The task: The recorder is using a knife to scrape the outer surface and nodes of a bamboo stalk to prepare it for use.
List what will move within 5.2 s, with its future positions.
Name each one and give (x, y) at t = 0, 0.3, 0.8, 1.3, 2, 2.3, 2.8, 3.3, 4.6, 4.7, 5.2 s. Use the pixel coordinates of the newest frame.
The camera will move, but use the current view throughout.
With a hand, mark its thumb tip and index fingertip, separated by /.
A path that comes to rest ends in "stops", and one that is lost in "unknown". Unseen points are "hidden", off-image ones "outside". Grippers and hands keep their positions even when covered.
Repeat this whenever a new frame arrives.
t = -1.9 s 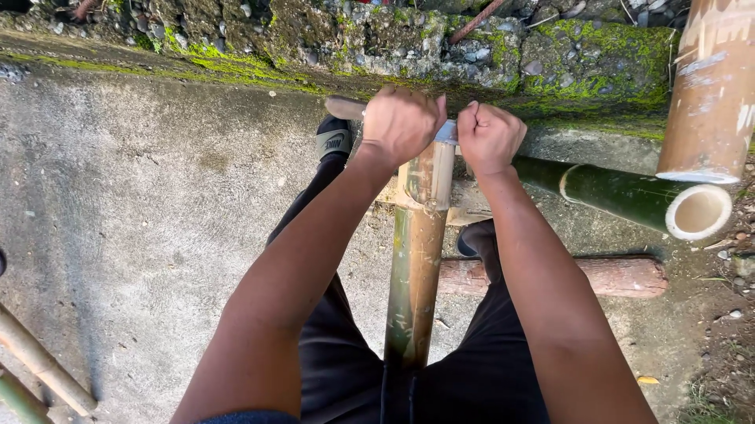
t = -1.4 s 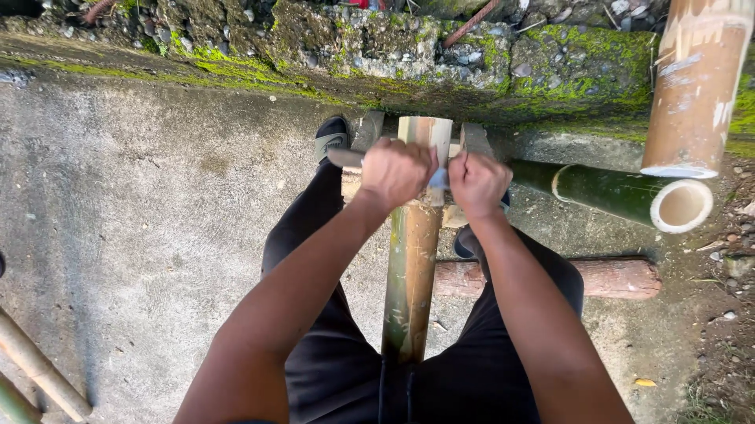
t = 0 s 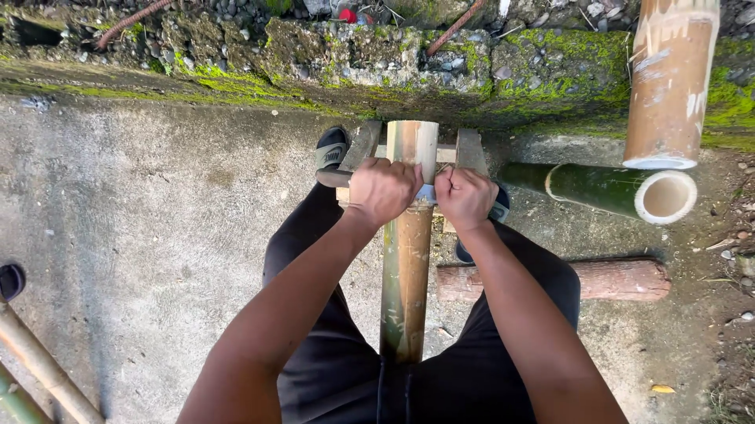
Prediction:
large knife with wooden handle: (422, 192) (428, 144) (423, 170) (422, 155) (434, 93) (435, 93) (437, 96) (421, 150) (445, 97) stops
left hand: (419, 169)/(402, 184) (426, 122)/(405, 140) (420, 143)/(403, 162) (420, 128)/(402, 145) (438, 59)/(415, 80) (437, 59)/(414, 82) (437, 62)/(413, 86) (418, 126)/(401, 143) (449, 66)/(423, 85) stops
right hand: (447, 167)/(450, 182) (452, 122)/(457, 144) (446, 142)/(449, 160) (449, 130)/(455, 151) (468, 63)/(471, 89) (469, 63)/(472, 89) (467, 66)/(472, 92) (448, 123)/(457, 145) (481, 73)/(480, 99) stops

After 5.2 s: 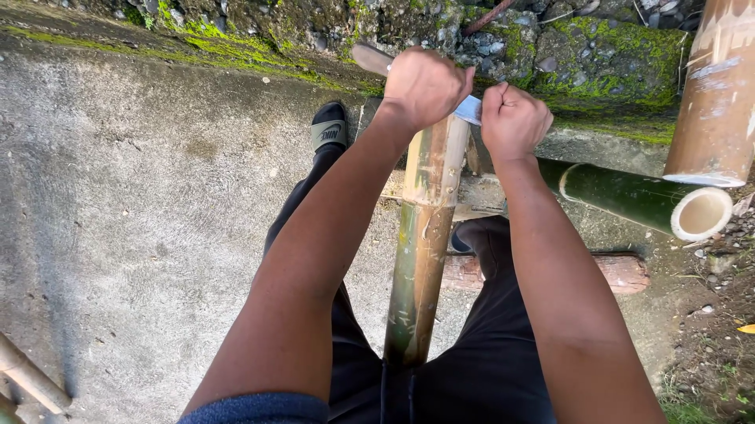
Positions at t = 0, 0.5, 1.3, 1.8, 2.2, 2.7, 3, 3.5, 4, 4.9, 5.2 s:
large knife with wooden handle: (464, 106) (459, 121) (456, 100) (459, 99) (454, 131) (438, 125) (438, 103) (438, 115) (431, 156) (435, 133) (432, 111)
left hand: (472, 71)/(441, 93) (465, 87)/(433, 108) (462, 55)/(436, 76) (468, 55)/(442, 75) (459, 97)/(432, 117) (444, 93)/(409, 121) (434, 64)/(409, 95) (432, 79)/(408, 112) (424, 127)/(404, 150) (427, 98)/(407, 125) (426, 72)/(406, 102)
right hand: (501, 81)/(497, 108) (494, 95)/(490, 123) (492, 69)/(491, 97) (496, 71)/(494, 98) (486, 108)/(484, 131) (471, 95)/(473, 119) (473, 71)/(478, 97) (473, 84)/(479, 110) (465, 129)/(470, 151) (471, 101)/(477, 129) (468, 77)/(475, 102)

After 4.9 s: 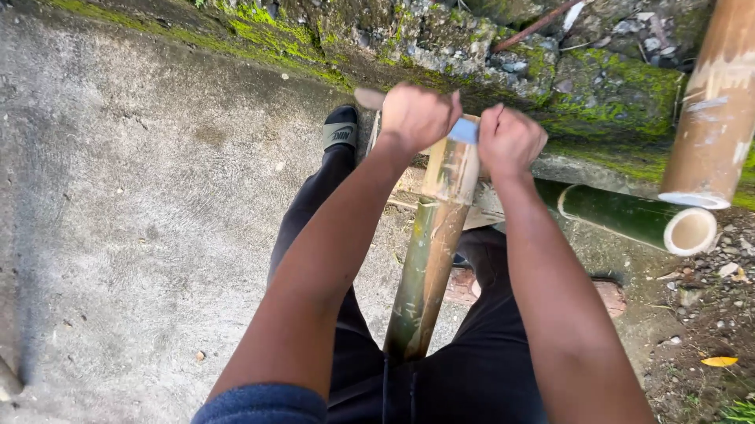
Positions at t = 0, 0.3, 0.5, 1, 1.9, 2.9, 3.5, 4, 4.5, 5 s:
large knife with wooden handle: (459, 130) (459, 108) (459, 114) (444, 154) (464, 111) (444, 173) (465, 118) (464, 123) (460, 133) (458, 139)
left hand: (458, 95)/(434, 118) (460, 71)/(436, 97) (459, 78)/(432, 106) (441, 125)/(419, 145) (471, 74)/(446, 100) (447, 147)/(426, 167) (470, 85)/(446, 108) (469, 91)/(445, 114) (464, 103)/(438, 126) (460, 109)/(437, 132)
right hand: (495, 103)/(496, 130) (496, 81)/(498, 105) (493, 87)/(495, 110) (476, 131)/(477, 152) (496, 82)/(496, 109) (471, 150)/(472, 168) (496, 90)/(496, 115) (492, 97)/(494, 119) (488, 108)/(489, 129) (486, 115)/(488, 136)

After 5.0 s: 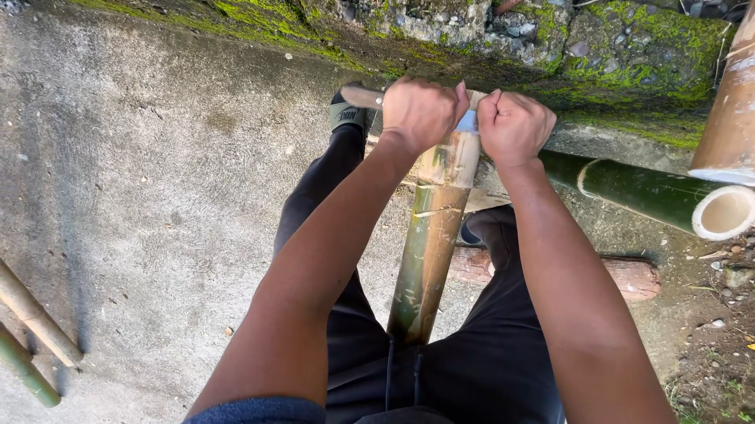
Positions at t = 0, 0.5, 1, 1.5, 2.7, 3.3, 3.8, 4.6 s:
large knife with wooden handle: (464, 121) (459, 127) (459, 137) (455, 142) (455, 154) (448, 172) (442, 208) (439, 228)
left hand: (464, 87)/(439, 115) (460, 93)/(434, 118) (458, 106)/(435, 128) (454, 111)/(429, 131) (457, 124)/(433, 146) (447, 145)/(425, 163) (443, 184)/(422, 200) (464, 163)/(414, 116)
right hand: (495, 91)/(497, 115) (488, 98)/(489, 121) (489, 107)/(492, 131) (485, 116)/(487, 138) (482, 130)/(484, 149) (477, 151)/(479, 168) (472, 183)/(473, 201) (472, 189)/(475, 215)

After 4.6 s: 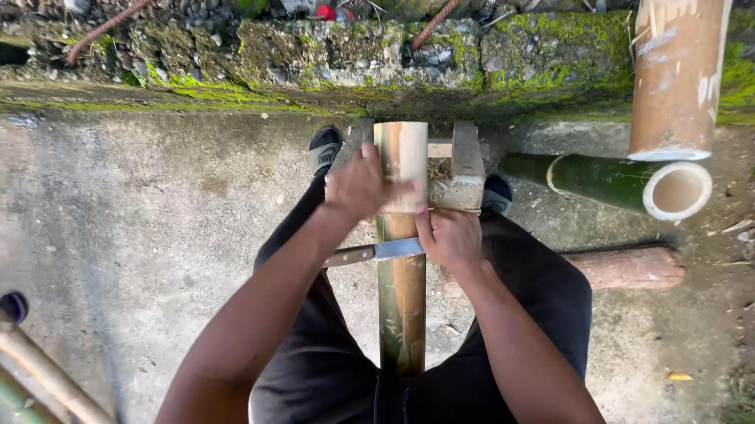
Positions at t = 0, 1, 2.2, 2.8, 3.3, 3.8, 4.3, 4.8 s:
large knife with wooden handle: (396, 249) (407, 252) (420, 147) (404, 119) (402, 116) (401, 113) (399, 116) (401, 125)
left hand: (416, 183)/(365, 147) (449, 161)/(431, 109) (415, 151)/(373, 157) (402, 120)/(362, 120) (402, 110)/(366, 109) (399, 113)/(359, 117) (397, 106)/(361, 100) (397, 125)/(360, 127)
right hand: (419, 207)/(430, 230) (429, 212)/(436, 237) (441, 113)/(459, 137) (433, 90)/(441, 114) (428, 87)/(441, 113) (428, 83)/(442, 108) (428, 89)/(440, 110) (428, 96)/(443, 118)

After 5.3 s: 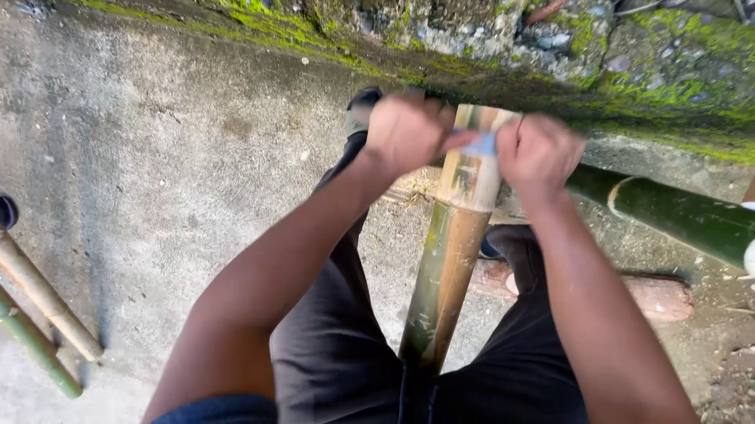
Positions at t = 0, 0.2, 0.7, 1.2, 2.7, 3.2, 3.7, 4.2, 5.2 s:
large knife with wooden handle: (475, 144) (470, 152) (466, 176) (491, 124) (699, 124) (655, 112) (637, 111) (593, 122) (588, 125)
left hand: (476, 138)/(435, 129) (468, 155)/(428, 149) (465, 163)/(420, 158) (497, 123)/(456, 113) (537, 193)/(540, 96) (442, 47)/(417, 53) (540, 160)/(503, 101) (636, 169)/(573, 103) (639, 160)/(575, 127)
right hand: (511, 120)/(517, 143) (508, 128)/(513, 149) (498, 152)/(506, 172) (533, 102)/(538, 131) (595, 205)/(582, 218) (584, 187)/(578, 198) (575, 188)/(572, 202) (554, 204)/(554, 201) (557, 205)/(562, 211)

